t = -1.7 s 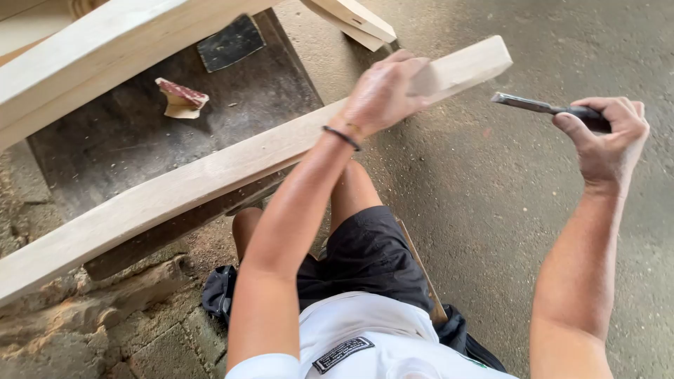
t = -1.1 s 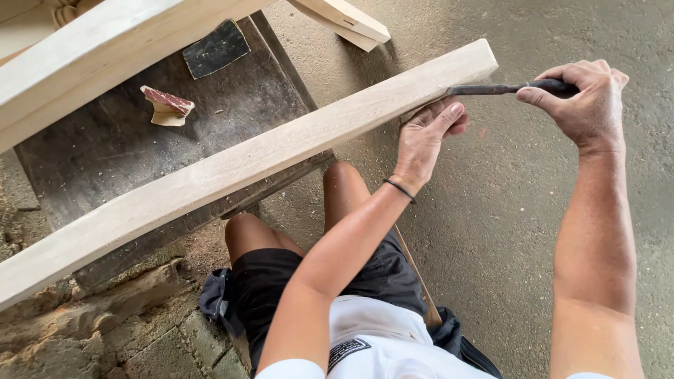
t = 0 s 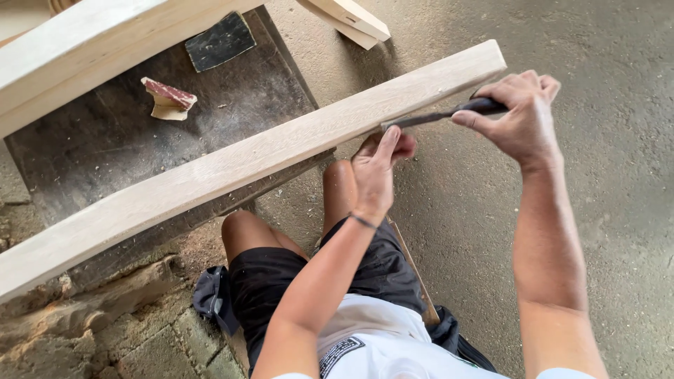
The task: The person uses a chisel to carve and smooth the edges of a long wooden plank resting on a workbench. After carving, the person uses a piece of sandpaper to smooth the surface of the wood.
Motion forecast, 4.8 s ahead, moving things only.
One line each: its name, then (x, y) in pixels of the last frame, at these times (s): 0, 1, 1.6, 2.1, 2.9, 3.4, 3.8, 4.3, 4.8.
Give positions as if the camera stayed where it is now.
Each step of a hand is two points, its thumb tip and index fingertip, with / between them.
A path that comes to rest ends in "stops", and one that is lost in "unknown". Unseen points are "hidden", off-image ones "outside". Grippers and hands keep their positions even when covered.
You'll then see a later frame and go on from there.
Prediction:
dark-handled metal chisel: (444, 115) (530, 124) (554, 83) (557, 80) (539, 79) (548, 77) (545, 77) (516, 86) (540, 133)
left hand: (396, 133)/(402, 132) (468, 74)/(481, 53) (513, 78)/(520, 82) (511, 80)/(520, 83) (496, 84)/(505, 88) (504, 78)/(511, 82) (500, 79)/(509, 81) (473, 97)/(484, 97) (482, 77)/(486, 34)
right hand: (454, 121)/(476, 99) (534, 140)/(528, 145) (562, 85)/(583, 98) (565, 76)/(591, 95) (546, 81)/(566, 89) (558, 77)/(579, 85) (552, 75)/(577, 89) (524, 90)/(544, 91) (546, 140)/(533, 153)

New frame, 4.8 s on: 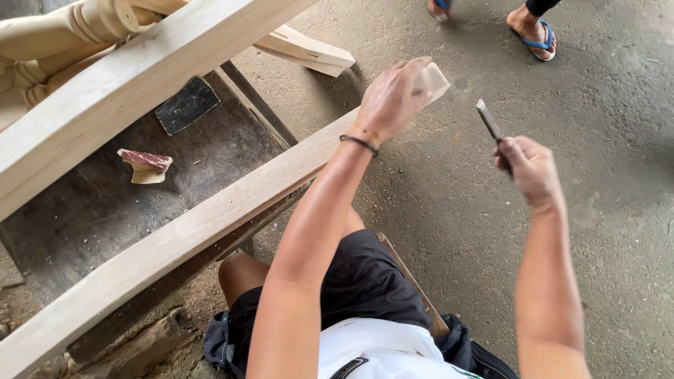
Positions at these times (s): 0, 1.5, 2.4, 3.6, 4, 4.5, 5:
dark-handled metal chisel: (496, 137) (498, 89) (492, 79) (457, 97) (434, 116) (392, 137) (474, 128)
left hand: (432, 95)/(426, 58) (463, 90)/(466, 87) (455, 90)/(460, 88) (422, 111)/(424, 107) (397, 129)/(402, 125) (359, 154)/(363, 151) (403, 159)/(388, 116)
right hand: (502, 142)/(495, 156) (503, 93)/(506, 90) (498, 80)/(502, 77) (465, 97)/(467, 93) (441, 115)/(447, 109) (400, 138)/(406, 126) (474, 131)/(471, 135)

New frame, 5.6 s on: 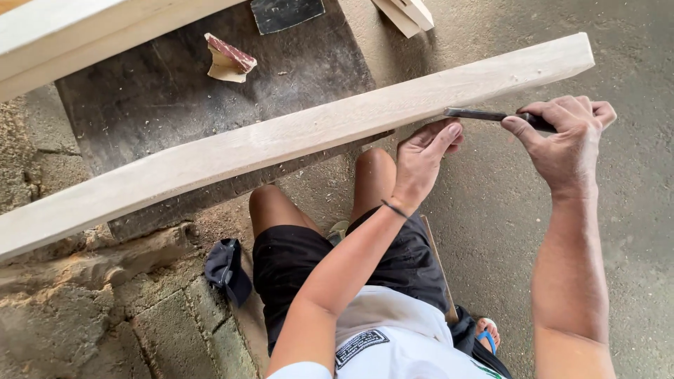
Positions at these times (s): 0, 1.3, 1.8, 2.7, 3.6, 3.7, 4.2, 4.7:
dark-handled metal chisel: (501, 117) (483, 116) (478, 114) (464, 117) (407, 151) (405, 154) (416, 142) (392, 145)
left hand: (455, 132)/(459, 123) (443, 142)/(435, 143) (439, 124)/(434, 112) (425, 128)/(423, 121) (374, 166)/(379, 158) (369, 159)/(373, 155) (368, 136)/(386, 135) (342, 142)/(359, 143)
right hand: (503, 120)/(520, 117) (484, 119)/(502, 112) (480, 116)/(499, 109) (465, 121)/(484, 113) (411, 154)/(425, 137) (420, 162)/(422, 141) (442, 158)/(443, 137) (421, 159)/(423, 140)

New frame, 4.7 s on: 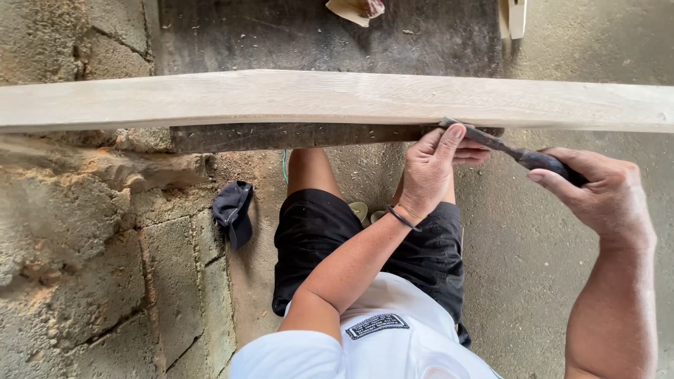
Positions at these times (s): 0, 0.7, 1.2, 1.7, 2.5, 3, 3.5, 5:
dark-handled metal chisel: (511, 152) (456, 143) (422, 142) (435, 142) (398, 141) (367, 141) (424, 143) (404, 138)
left hand: (459, 130)/(475, 137) (400, 129)/(409, 139) (370, 128)/(383, 139) (382, 127)/(396, 137) (341, 127)/(355, 136) (313, 127)/(329, 134) (367, 126)/(381, 136) (354, 129)/(368, 136)
right hand: (534, 176)/(543, 157) (483, 164)/(492, 151) (449, 162)/(459, 142) (461, 161)/(471, 147) (424, 157)/(435, 145) (390, 155)/(401, 143) (451, 158)/(461, 148) (429, 154)/(437, 135)

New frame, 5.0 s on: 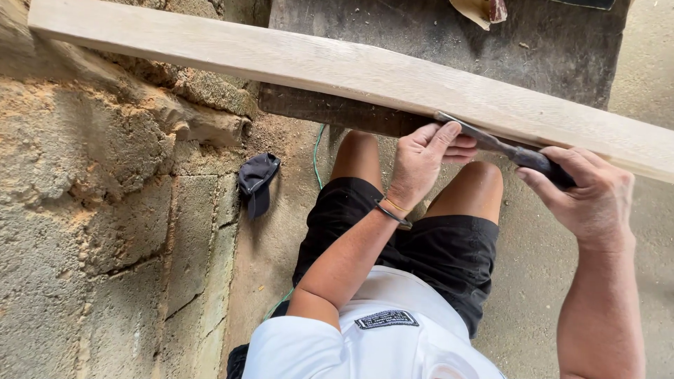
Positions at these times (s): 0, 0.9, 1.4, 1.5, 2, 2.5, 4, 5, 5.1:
dark-handled metal chisel: (503, 147) (489, 145) (514, 153) (507, 150) (515, 160) (522, 155) (492, 149) (459, 141) (482, 147)
left hand: (455, 127)/(464, 138) (435, 121)/(445, 132) (462, 125)/(472, 136) (457, 124)/(468, 134) (467, 135)/(478, 142) (474, 129)/(481, 143) (445, 125)/(455, 136) (411, 116)/(419, 130) (437, 124)/(447, 134)
right hand: (523, 169)/(538, 152) (506, 163)/(519, 148) (525, 172)/(543, 159) (518, 170)/(537, 158) (529, 182)/(546, 169) (538, 177)/(553, 169) (509, 174)/(522, 163) (474, 162)/(487, 156) (500, 171)/(513, 160)

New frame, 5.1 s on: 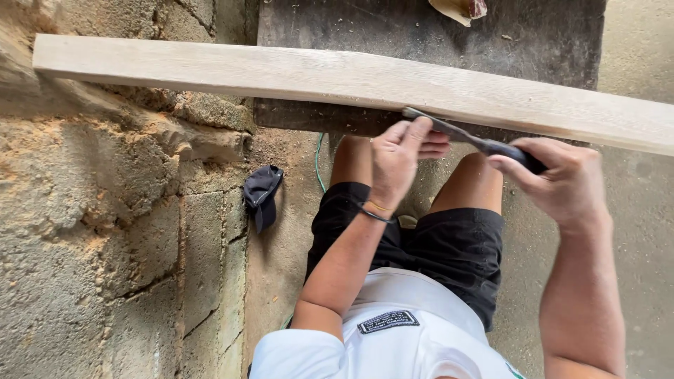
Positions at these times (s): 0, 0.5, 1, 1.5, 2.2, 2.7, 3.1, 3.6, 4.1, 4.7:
dark-handled metal chisel: (474, 141) (517, 146) (497, 141) (539, 155) (533, 152) (485, 141) (442, 136) (444, 137) (429, 131) (398, 128)
left hand: (427, 122)/(438, 131) (466, 127)/(474, 141) (448, 123)/(458, 133) (489, 129)/(497, 139) (479, 126)/(488, 136) (435, 120)/(445, 130) (392, 116)/(404, 128) (394, 113)/(405, 125) (379, 113)/(391, 120) (347, 110)/(361, 120)
right hand: (494, 162)/(506, 151) (532, 164)/(551, 155) (513, 159)/(532, 154) (555, 174)/(570, 164) (548, 167)/(561, 163) (504, 160)/(519, 153) (460, 151)/(477, 154) (461, 152)/(476, 151) (444, 151)/(459, 146) (417, 144)/(431, 147)

